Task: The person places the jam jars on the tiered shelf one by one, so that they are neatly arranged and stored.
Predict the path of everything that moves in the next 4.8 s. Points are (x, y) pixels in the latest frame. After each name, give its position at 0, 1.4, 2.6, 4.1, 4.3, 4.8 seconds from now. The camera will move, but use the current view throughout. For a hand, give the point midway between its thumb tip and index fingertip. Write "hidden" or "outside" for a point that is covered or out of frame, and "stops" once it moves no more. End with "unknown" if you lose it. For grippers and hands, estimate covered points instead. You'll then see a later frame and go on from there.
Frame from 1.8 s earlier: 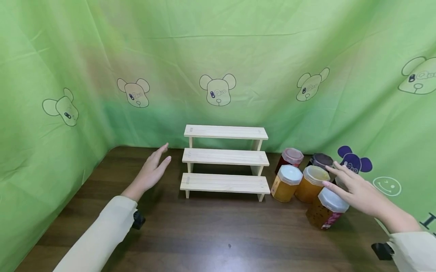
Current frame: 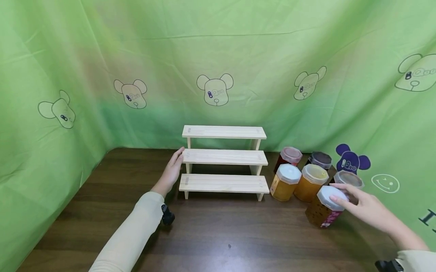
speckled amber jam jar with pink label: (326, 207) (326, 207) (333, 187) (270, 149) (258, 143) (236, 133)
right hand: (344, 192) (333, 214) (342, 191) (279, 151) (268, 144) (246, 133)

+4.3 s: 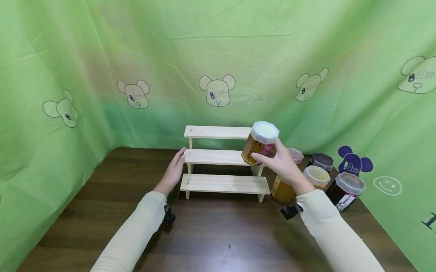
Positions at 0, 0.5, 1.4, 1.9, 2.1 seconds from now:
speckled amber jam jar with pink label: (260, 144) (237, 134) (216, 121) stops
right hand: (269, 145) (247, 134) (227, 121) stops

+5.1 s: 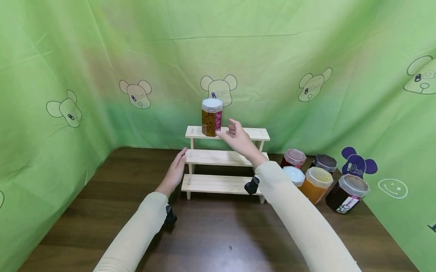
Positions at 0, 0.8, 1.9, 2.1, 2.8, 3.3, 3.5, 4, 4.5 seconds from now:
right hand: (236, 125) (271, 139) (299, 166) (298, 170) (300, 181) (299, 188) (298, 189) (298, 187) (302, 181)

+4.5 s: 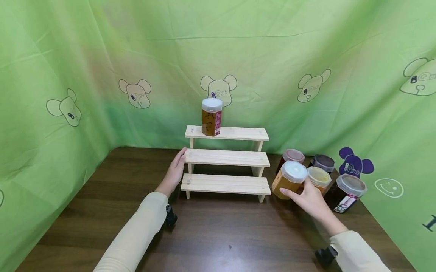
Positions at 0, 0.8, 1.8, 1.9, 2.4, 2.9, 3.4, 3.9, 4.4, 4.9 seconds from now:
golden jam jar with white lid: (290, 180) (290, 163) (265, 137) (262, 134) (251, 122) (243, 120) stops
right hand: (300, 180) (300, 163) (275, 137) (272, 134) (261, 123) (254, 120) stops

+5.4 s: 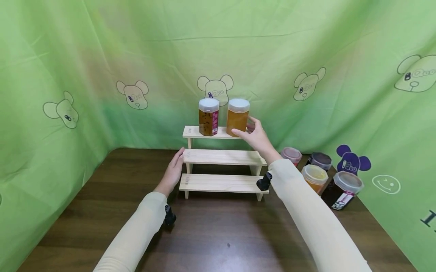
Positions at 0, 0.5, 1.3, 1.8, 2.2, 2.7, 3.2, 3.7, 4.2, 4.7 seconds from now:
right hand: (254, 122) (264, 126) (305, 145) (322, 158) (326, 163) (327, 167) (323, 171) (315, 184) stops

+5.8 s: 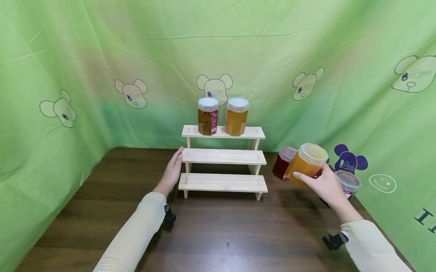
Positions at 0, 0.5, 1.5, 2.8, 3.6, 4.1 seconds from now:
orange jam jar with yellowish lid: (307, 165) (287, 156) (233, 146) (209, 144) stops
right hand: (313, 167) (294, 159) (241, 150) (220, 150) stops

